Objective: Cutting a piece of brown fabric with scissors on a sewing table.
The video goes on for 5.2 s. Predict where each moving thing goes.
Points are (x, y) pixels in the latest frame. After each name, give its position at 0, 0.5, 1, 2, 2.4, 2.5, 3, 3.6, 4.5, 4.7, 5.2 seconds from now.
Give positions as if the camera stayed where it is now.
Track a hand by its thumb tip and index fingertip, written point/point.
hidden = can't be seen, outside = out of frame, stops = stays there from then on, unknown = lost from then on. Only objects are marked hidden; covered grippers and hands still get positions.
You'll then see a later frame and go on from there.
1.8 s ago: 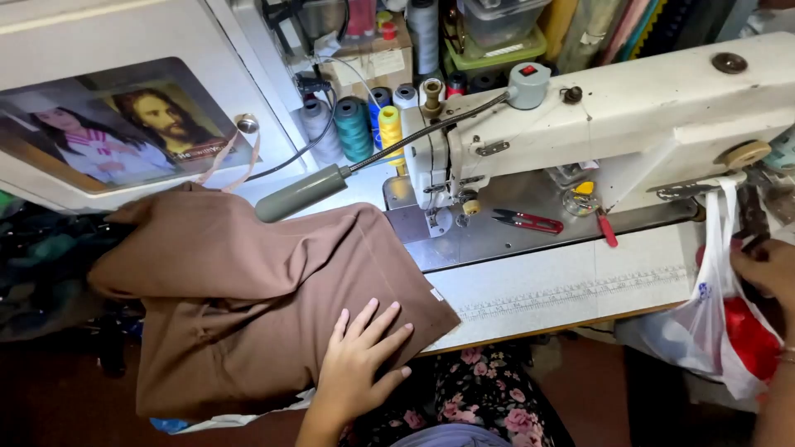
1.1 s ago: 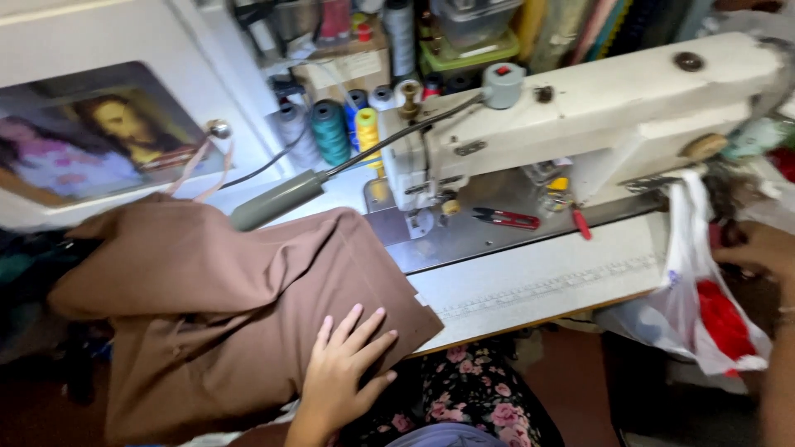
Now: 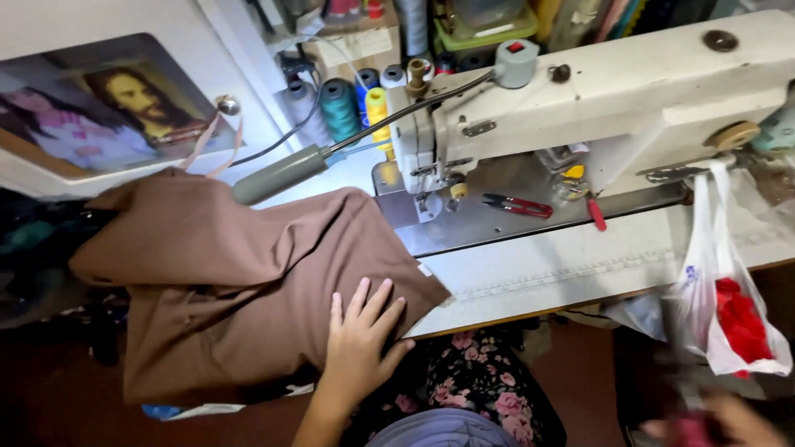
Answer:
large scissors with pink and black handles: (679, 372) (534, 375) (544, 388) (520, 381) (529, 388) stops
large piece of brown fabric: (255, 288) (244, 281) (229, 274) (225, 276) (227, 277) (227, 277) (226, 276) (230, 275) stops
left hand: (410, 343)/(403, 302) (410, 325)/(413, 307) (411, 323)/(414, 306) (410, 338)/(426, 325) (411, 341)/(428, 330) stops
right hand: (658, 431)/(675, 402) (555, 442)/(567, 427) (582, 442)/(577, 437) (525, 439)/(527, 432) (540, 444)/(539, 438) (540, 442)/(533, 423) (535, 441)/(524, 424) (531, 440)/(528, 433) (534, 446)/(537, 441) (534, 446)/(538, 442) (534, 443)/(544, 444)

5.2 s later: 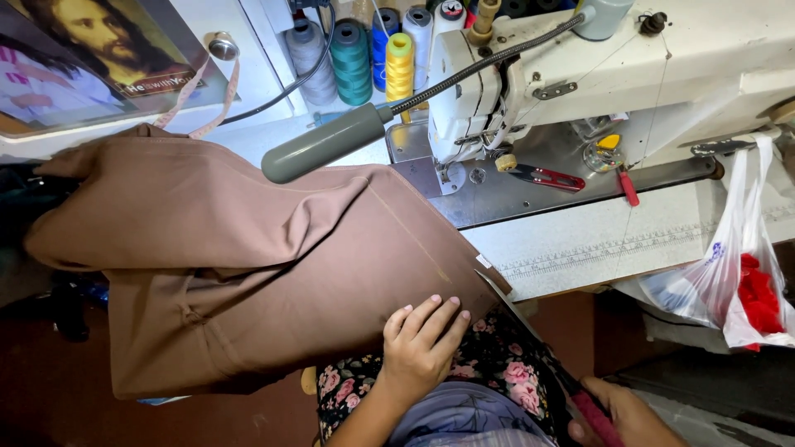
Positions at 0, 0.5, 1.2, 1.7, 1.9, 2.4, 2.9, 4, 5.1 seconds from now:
large scissors with pink and black handles: (553, 364) (552, 364) (553, 364) (554, 364) (554, 364) (557, 364) (555, 364) (541, 354) (531, 341)
left hand: (448, 332)/(466, 316) (450, 333)/(467, 317) (450, 332)/(468, 317) (453, 331)/(469, 317) (454, 330)/(469, 318) (455, 329)/(469, 319) (452, 334)/(468, 322) (461, 355)/(475, 341) (477, 367)/(485, 359)
right hand: (562, 420)/(568, 418) (563, 419)/(566, 417) (564, 420)/(563, 416) (563, 417)/(564, 417) (563, 416)/(573, 422) (564, 417)/(586, 419) (559, 418)/(573, 421) (545, 410)/(561, 413) (537, 392)/(558, 394)

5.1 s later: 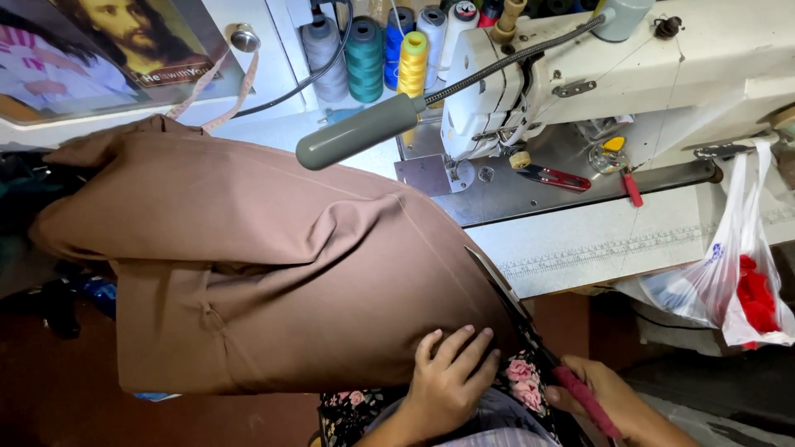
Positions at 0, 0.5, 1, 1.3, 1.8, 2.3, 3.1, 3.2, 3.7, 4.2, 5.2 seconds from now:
large scissors with pink and black handles: (537, 340) (537, 342) (540, 343) (538, 339) (531, 334) (532, 335) (522, 324) (518, 322) (520, 324) (536, 336) (536, 342)
large piece of brown fabric: (275, 261) (275, 263) (276, 263) (276, 263) (277, 266) (277, 266) (280, 269) (280, 271) (279, 270) (283, 276) (264, 252)
left hand: (488, 363)/(496, 356) (489, 366)/(497, 361) (488, 369)/(498, 361) (490, 376)/(502, 366) (499, 379)/(506, 380) (501, 379)/(506, 379) (504, 387)/(509, 389) (505, 388)/(508, 390) (505, 386)/(507, 390) (506, 424)/(527, 402) (282, 127)/(281, 130)
right hand: (543, 390)/(564, 393) (538, 395)/(562, 399) (543, 399)/(561, 397) (541, 384)/(569, 391) (536, 379)/(557, 382) (534, 382)/(561, 387) (528, 367)/(561, 367) (523, 365)/(557, 364) (524, 366)/(566, 365) (541, 386)/(572, 385) unknown

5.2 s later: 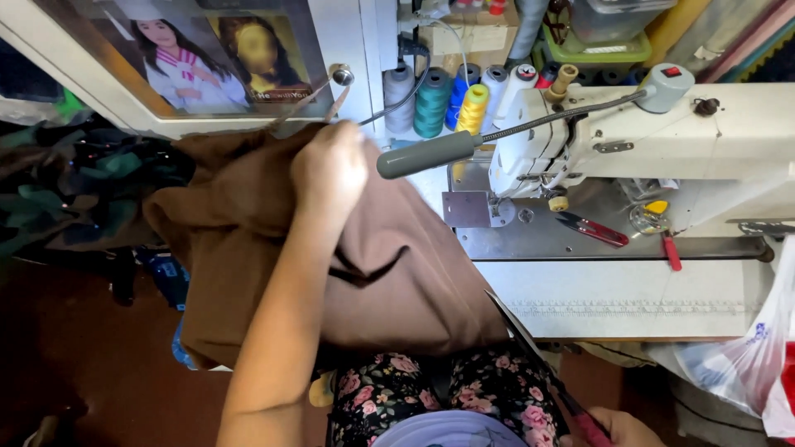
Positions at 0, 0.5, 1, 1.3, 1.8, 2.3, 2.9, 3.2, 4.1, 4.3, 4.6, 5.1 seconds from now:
large scissors with pink and black handles: (552, 385) (552, 389) (550, 393) (540, 380) (529, 360) (526, 362) (520, 342) (511, 327) (502, 318) (502, 318) (501, 316) (484, 289)
large piece of brown fabric: (317, 248) (316, 243) (308, 242) (306, 241) stops
left hand: (353, 146)/(352, 150) (418, 190)/(404, 149) (444, 244)/(426, 193) (440, 247)/(425, 181) (439, 248)/(422, 182) unknown

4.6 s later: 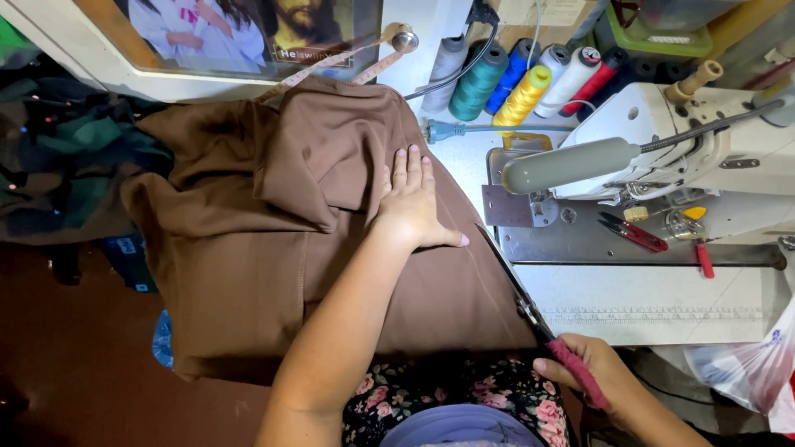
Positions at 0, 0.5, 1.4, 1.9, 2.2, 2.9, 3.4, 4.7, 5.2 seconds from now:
large scissors with pink and black handles: (534, 317) (520, 289) (519, 289) (518, 282) (507, 260) (503, 255) (497, 241) (488, 235) (482, 225)
right hand: (533, 362)/(570, 368) (525, 326)/(548, 338) (515, 323)/(545, 337) (516, 322)/(542, 331) (509, 294)/(523, 311) (501, 293)/(519, 308) (496, 274)/(514, 292) (484, 266)/(510, 284) (478, 253)/(499, 269)

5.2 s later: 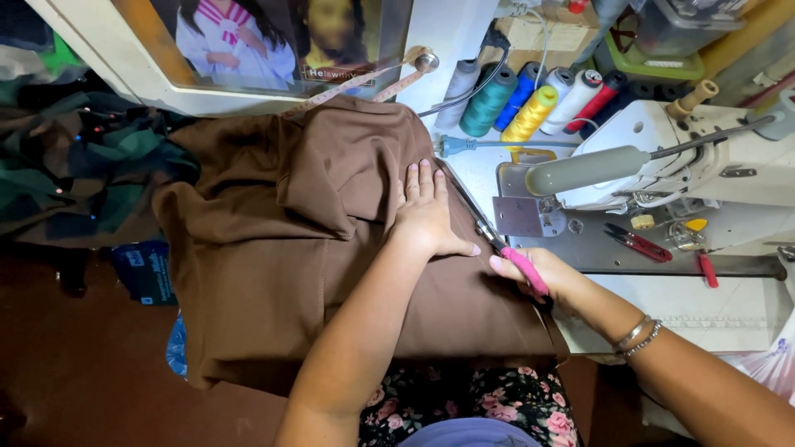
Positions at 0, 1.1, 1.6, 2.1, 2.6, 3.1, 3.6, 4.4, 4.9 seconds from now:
large scissors with pink and black handles: (491, 236) (494, 241) (485, 233) (505, 241) (563, 252) stops
large piece of brown fabric: (339, 245) (349, 244) (351, 244) (352, 249) (368, 252) (382, 254) (394, 264) (432, 246) (432, 246)
narrow strip of brown fabric: hidden hidden hidden (497, 253) (497, 253) (512, 278) (762, 360) outside (750, 361)
left hand: (480, 255)/(438, 174) (477, 263)/(442, 180) (474, 267)/(442, 182) (469, 225)/(450, 185) (467, 212)/(459, 181) (454, 195)/(442, 164) (449, 191)/(441, 160) (448, 190)/(435, 165) (448, 188)/(440, 155)
right hand: (489, 261)/(509, 277) (489, 264)/(511, 278) (483, 252)/(507, 270) (506, 280)/(527, 284) (585, 291)/(597, 296) (550, 317)/(538, 298) outside outside (786, 376)/(784, 373)

